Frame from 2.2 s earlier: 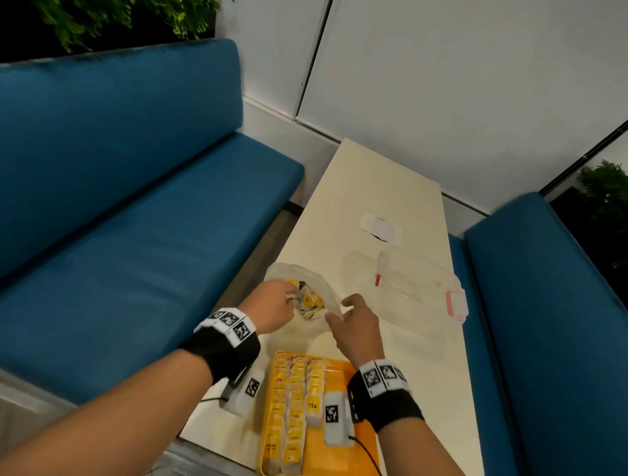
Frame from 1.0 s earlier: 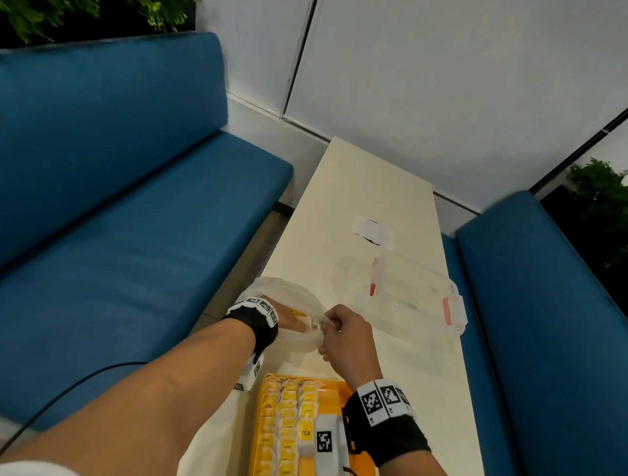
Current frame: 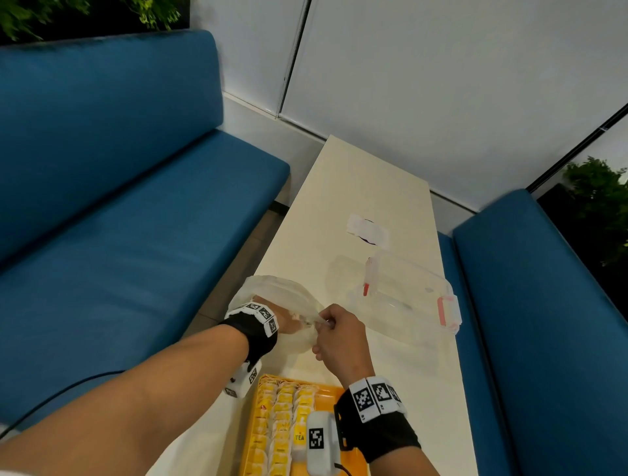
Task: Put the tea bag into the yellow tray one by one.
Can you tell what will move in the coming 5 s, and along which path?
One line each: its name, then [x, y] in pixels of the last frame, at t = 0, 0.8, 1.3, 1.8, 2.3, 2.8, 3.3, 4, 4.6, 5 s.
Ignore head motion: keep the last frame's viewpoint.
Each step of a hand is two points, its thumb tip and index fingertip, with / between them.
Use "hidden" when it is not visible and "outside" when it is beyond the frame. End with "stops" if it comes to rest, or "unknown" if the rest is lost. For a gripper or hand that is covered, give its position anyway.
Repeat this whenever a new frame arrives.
translucent plastic bag: [279, 310] [285, 309] [289, 317] [281, 330] stops
bunch of tea bags: hidden hidden [289, 327] [275, 404] [280, 438] [272, 428] [271, 434] [267, 430] [264, 420] [265, 419]
tea bag with yellow tag: hidden hidden hidden hidden hidden [295, 408] [302, 415] [304, 402] [322, 399] [325, 413]
left hand: [306, 319]/[292, 315] [288, 305]/[283, 302] [306, 334]/[306, 317] [293, 404]/[298, 383] [304, 443]/[311, 416] [291, 440]/[300, 401] [290, 437]/[298, 405] [284, 435]/[294, 410] [278, 425]/[290, 399] [278, 423]/[290, 399]
right hand: [320, 324]/[314, 325] [334, 319]/[326, 321] [339, 326]/[332, 327] [332, 356]/[332, 343] [292, 414]/[281, 407] [304, 401]/[308, 399] [318, 393]/[305, 392] [316, 387]/[308, 383] [339, 392]/[324, 387] [340, 415]/[335, 413]

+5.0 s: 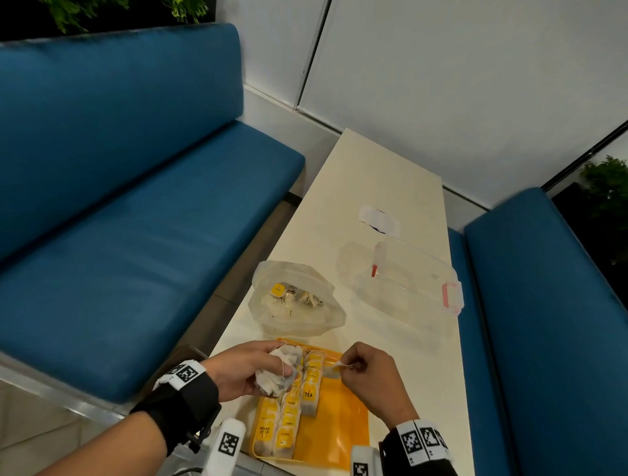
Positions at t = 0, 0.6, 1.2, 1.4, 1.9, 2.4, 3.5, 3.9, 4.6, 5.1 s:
bunch of tea bags: [280, 370] [281, 368] [283, 368] [283, 369] [285, 366] [284, 364] [287, 352] [286, 356] stops
tea bag with yellow tag: [333, 368] [318, 407] [309, 406] [308, 406] [308, 404] [308, 404] [308, 404] [308, 404] hidden hidden
tea bag with yellow tag: hidden hidden hidden hidden hidden hidden [317, 341] [329, 364] [311, 422] [307, 416]
left hand: [291, 373]/[302, 357] [294, 370]/[302, 353] [296, 373]/[304, 356] [296, 373]/[304, 357] [299, 360]/[306, 350] [294, 344]/[311, 349] [287, 359]/[304, 338] [284, 362]/[301, 342] stops
right hand: [345, 372]/[341, 370] [329, 404]/[323, 398] [314, 405]/[314, 399] [312, 401]/[314, 393] [313, 360]/[318, 357] [295, 362]/[296, 357] [329, 348]/[330, 345] [339, 367]/[339, 366] [319, 426]/[320, 418] [316, 415]/[314, 409]

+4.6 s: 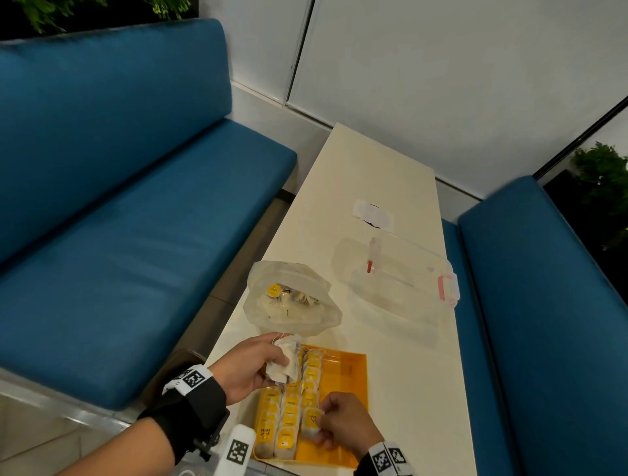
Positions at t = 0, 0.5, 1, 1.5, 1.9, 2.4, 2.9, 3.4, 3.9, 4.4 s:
tea bag with yellow tag: hidden hidden hidden hidden [312, 354] [330, 368] [317, 421] [307, 421] stops
left hand: [284, 366]/[300, 345] [284, 366]/[300, 344] [285, 358]/[298, 341] [285, 369]/[309, 345] [284, 370]/[309, 343] [278, 369]/[298, 341] [278, 370]/[299, 343] [278, 371]/[300, 344] [292, 337]/[309, 344] [298, 369]/[306, 343]
right hand: [320, 425]/[321, 416] [316, 414]/[315, 408] [318, 378]/[319, 372] [287, 371]/[294, 356] [314, 356]/[312, 357] [333, 374]/[338, 373] [319, 425]/[323, 416] [308, 427]/[316, 413] [283, 386]/[289, 368] [306, 366]/[308, 366]

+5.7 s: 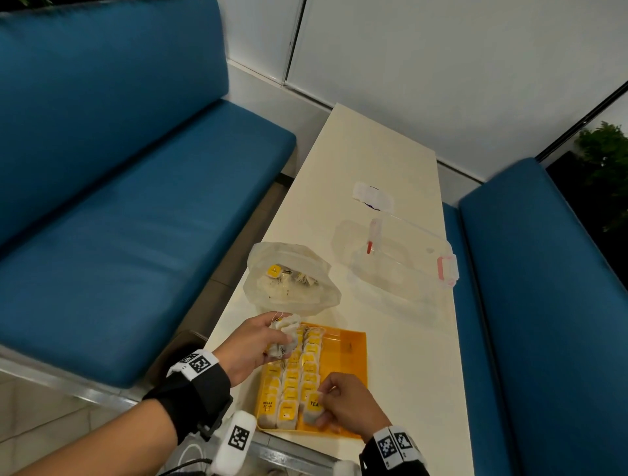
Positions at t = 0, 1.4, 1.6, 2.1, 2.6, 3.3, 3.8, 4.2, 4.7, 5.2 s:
tea bag with yellow tag: hidden hidden hidden [307, 333] [323, 338] [311, 409] [305, 409] [304, 408] [307, 402] [307, 402]
left hand: [291, 342]/[298, 321] [293, 318]/[308, 313] [294, 320]/[310, 316] [304, 331]/[304, 313] [296, 339]/[296, 316] [295, 341]/[295, 318] [294, 341]/[295, 320] [294, 341]/[294, 320] [289, 323]/[298, 318] [287, 306]/[304, 320]
right hand: [319, 396]/[320, 397] [300, 337]/[294, 321] [300, 336]/[295, 318] [310, 339]/[316, 321] [330, 341]/[334, 340] [318, 401]/[316, 398] [312, 402]/[309, 400] [311, 394]/[309, 392] [313, 354]/[311, 347] [275, 352]/[273, 337]

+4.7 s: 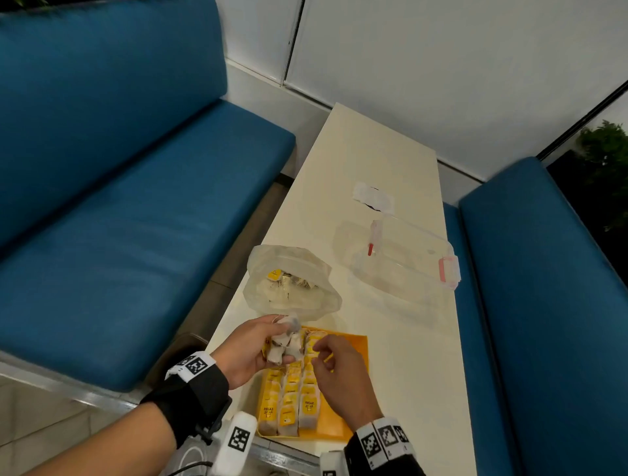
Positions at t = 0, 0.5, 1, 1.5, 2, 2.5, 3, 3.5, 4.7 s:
bunch of tea bags: [285, 341] [286, 333] [289, 329] [291, 328] [291, 328] [290, 330] [289, 335] [288, 336] [295, 337]
tea bag with yellow tag: hidden hidden hidden hidden [303, 333] [316, 335] [330, 380] [319, 417] [309, 419]
left hand: [290, 327]/[299, 323] [288, 310]/[305, 324] [289, 308]/[304, 315] [292, 311]/[305, 315] [290, 311]/[304, 316] [288, 313]/[298, 314] [287, 318]/[295, 321] [285, 319]/[294, 320] [299, 322]/[314, 325]
right hand: [315, 359]/[312, 352] [275, 358]/[274, 343] [307, 343]/[299, 332] [309, 342]/[298, 332] [309, 334]/[304, 327] [324, 333]/[322, 337] [333, 378]/[331, 374] [324, 409]/[317, 395] [303, 337]/[306, 330]

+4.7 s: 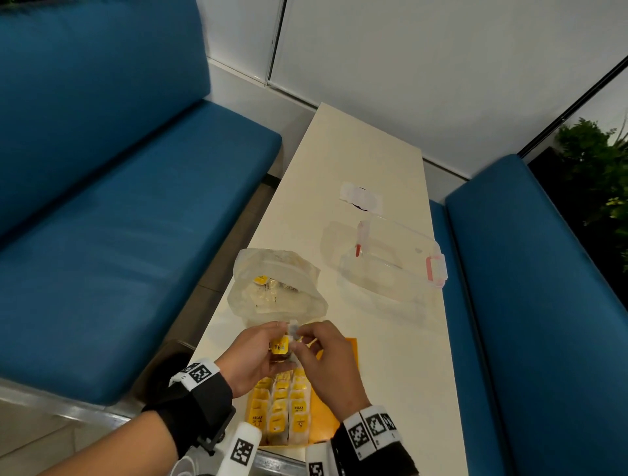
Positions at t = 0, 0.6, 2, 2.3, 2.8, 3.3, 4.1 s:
bunch of tea bags: [283, 343] [284, 341] [285, 342] [284, 343] [282, 347] [281, 347] [282, 356]
tea bag with yellow tag: hidden [293, 328] [320, 345] stops
tea bag with yellow tag: hidden hidden hidden hidden hidden [289, 339] [319, 331]
left hand: [286, 327]/[301, 330] [286, 326]/[306, 328] [281, 330]/[292, 330] [280, 330]/[291, 330] [278, 329]/[286, 330] [284, 331]/[300, 333] [282, 337]/[294, 337]
right hand: [291, 343]/[294, 335] [294, 347]/[283, 340] [327, 338]/[330, 338] [319, 337]/[323, 337] [321, 336]/[324, 336] [281, 360]/[294, 341] [327, 333]/[330, 334]

